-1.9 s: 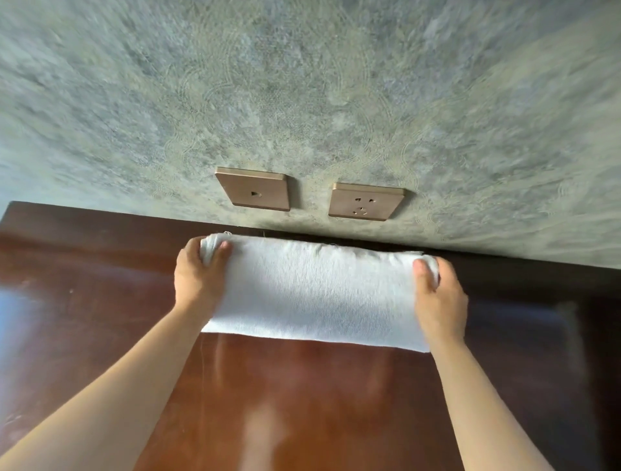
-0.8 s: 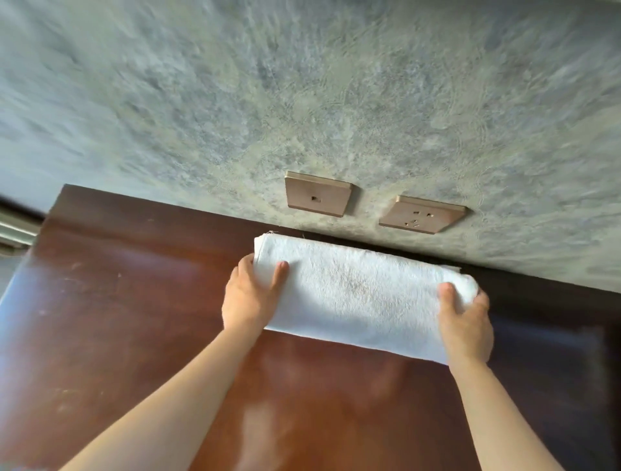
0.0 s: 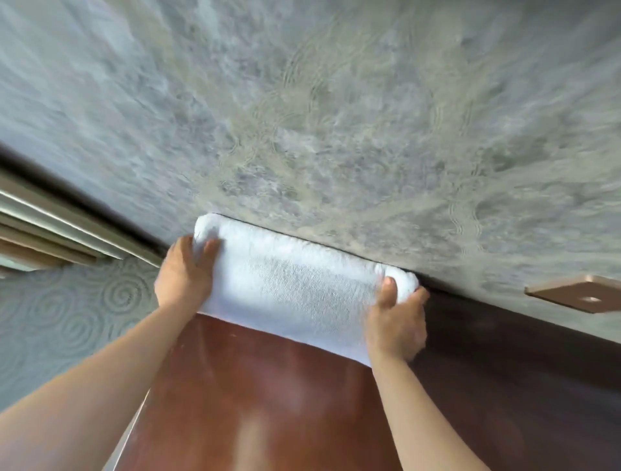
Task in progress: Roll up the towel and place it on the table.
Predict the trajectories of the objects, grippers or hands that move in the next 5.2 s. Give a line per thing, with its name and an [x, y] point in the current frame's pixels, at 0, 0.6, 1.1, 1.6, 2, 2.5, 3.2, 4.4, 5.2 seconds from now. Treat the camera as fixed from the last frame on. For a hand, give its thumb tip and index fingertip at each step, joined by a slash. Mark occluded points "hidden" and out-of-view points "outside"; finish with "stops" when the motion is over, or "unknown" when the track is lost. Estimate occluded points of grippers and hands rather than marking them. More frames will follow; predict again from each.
thick white folded towel: [296, 286] [301, 287] [299, 265] stops
left hand: [214, 241]/[199, 260] [198, 237]/[193, 242] [362, 415]/[364, 366] outside unknown
right hand: [397, 282]/[416, 290] [395, 283]/[429, 286] [402, 417]/[424, 374] outside unknown

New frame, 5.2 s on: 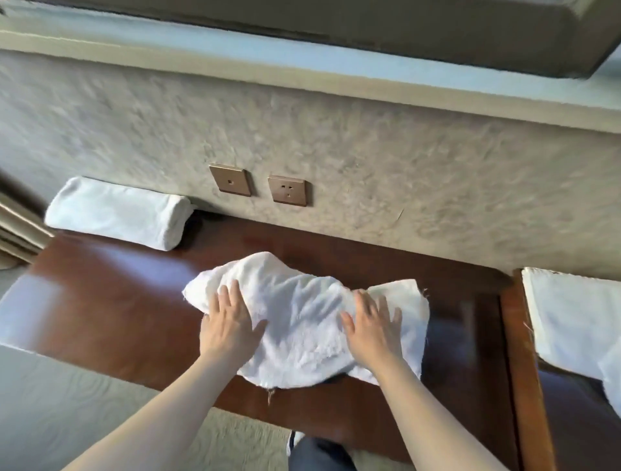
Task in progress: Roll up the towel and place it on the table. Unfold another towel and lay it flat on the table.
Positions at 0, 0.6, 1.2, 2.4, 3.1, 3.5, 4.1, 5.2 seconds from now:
white towel with frayed edges: [303, 320] [318, 305] [333, 313] [344, 314] [356, 322] [340, 319] [317, 312] [312, 313]
left hand: [267, 312]/[231, 277] [341, 304]/[350, 280] [399, 277]/[382, 273] [368, 315]/[374, 286] [247, 268]/[228, 264] [251, 255]/[245, 261] [225, 267]/[221, 270] [188, 287]/[196, 312]
right hand: [345, 307]/[355, 296] [368, 326]/[378, 302] [419, 325]/[423, 334] [442, 341]/[467, 334] [286, 299]/[305, 278] [228, 331]/[260, 296] [216, 352]/[238, 308] [215, 343]/[226, 346]

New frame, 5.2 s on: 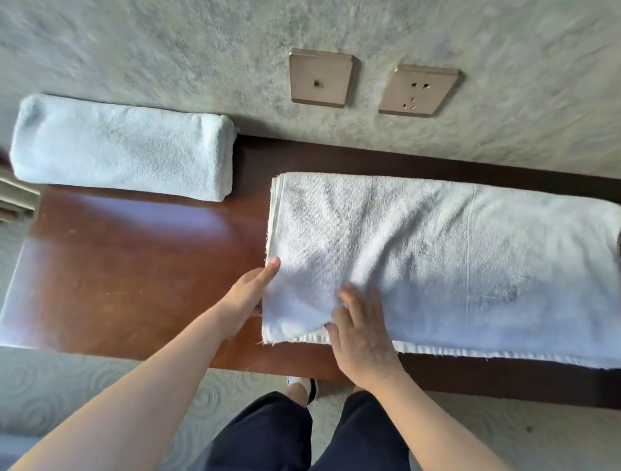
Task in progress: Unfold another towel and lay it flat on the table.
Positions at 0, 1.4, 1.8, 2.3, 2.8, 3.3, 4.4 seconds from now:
white towel with frayed edges: [446, 267] [445, 261] [440, 263] [438, 260] [436, 260] [426, 259] [435, 258]
left hand: [282, 255]/[284, 280] [339, 290]/[341, 251] [377, 253]/[379, 221] [338, 291]/[340, 258] [266, 267]/[243, 254] [244, 282]/[239, 291] [361, 240]/[362, 208]
right hand: [331, 319]/[339, 317] [369, 274]/[383, 238] [384, 273]/[393, 242] stops

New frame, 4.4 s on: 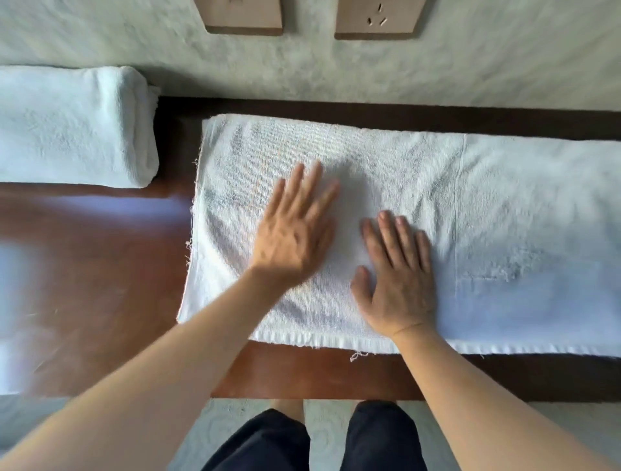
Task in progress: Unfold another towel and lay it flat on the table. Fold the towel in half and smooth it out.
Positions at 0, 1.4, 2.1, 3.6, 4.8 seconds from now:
white towel with frayed edges: [427, 238] [420, 245] [459, 236] [336, 250] [302, 236]
left hand: [330, 221]/[329, 179] [531, 241]/[539, 195] [532, 247]/[529, 198] [206, 164]/[259, 183] [212, 224]/[192, 200]
right hand: [363, 265]/[373, 219] [619, 196]/outside [582, 258]/[603, 219] [222, 297]/[236, 242] [290, 259]/[288, 222]

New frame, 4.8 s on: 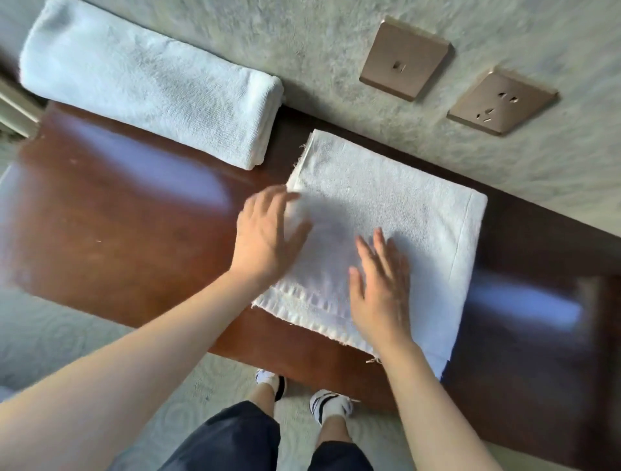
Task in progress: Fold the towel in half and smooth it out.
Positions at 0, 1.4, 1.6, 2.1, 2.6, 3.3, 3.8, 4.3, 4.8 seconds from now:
white towel with frayed edges: [374, 253] [362, 267] [361, 265] [364, 264] [363, 264] [365, 265] [388, 249] [381, 206] [381, 206]
left hand: [308, 220]/[294, 195] [366, 284]/[358, 240] [368, 284]/[360, 240] [365, 280]/[363, 244] [350, 183]/[349, 153] [288, 344]/[305, 315] [342, 260]/[313, 254] [360, 139]/[335, 154] [394, 200]/[395, 177]
right hand: [355, 267]/[360, 237] [399, 228]/[418, 198] [431, 248]/[453, 225] [397, 315]/[426, 289] [372, 302]/[391, 268] [352, 387]/[355, 331] [428, 314]/[444, 315] [432, 168]/[445, 183] [399, 192]/[402, 169]

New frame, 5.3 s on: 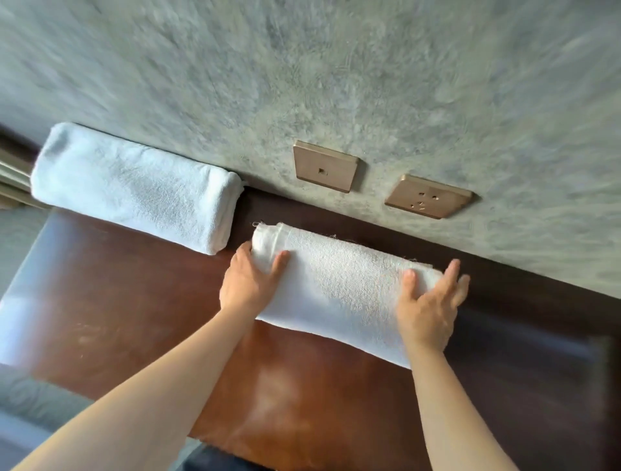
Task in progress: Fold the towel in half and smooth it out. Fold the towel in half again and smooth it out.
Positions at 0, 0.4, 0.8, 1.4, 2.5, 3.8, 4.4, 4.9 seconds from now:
white towel with frayed edges: [344, 293] [335, 310] [89, 215] [101, 170] [92, 163] outside hidden hidden
left hand: [286, 249]/[252, 246] [292, 250]/[260, 276] [60, 165]/[89, 186] [78, 128]/[71, 130] [121, 186]/[133, 149] unknown
right hand: [408, 271]/[452, 263] [413, 285]/[417, 309] [246, 198]/[242, 210] [197, 153]/[243, 171] [153, 194]/[170, 160] outside unknown

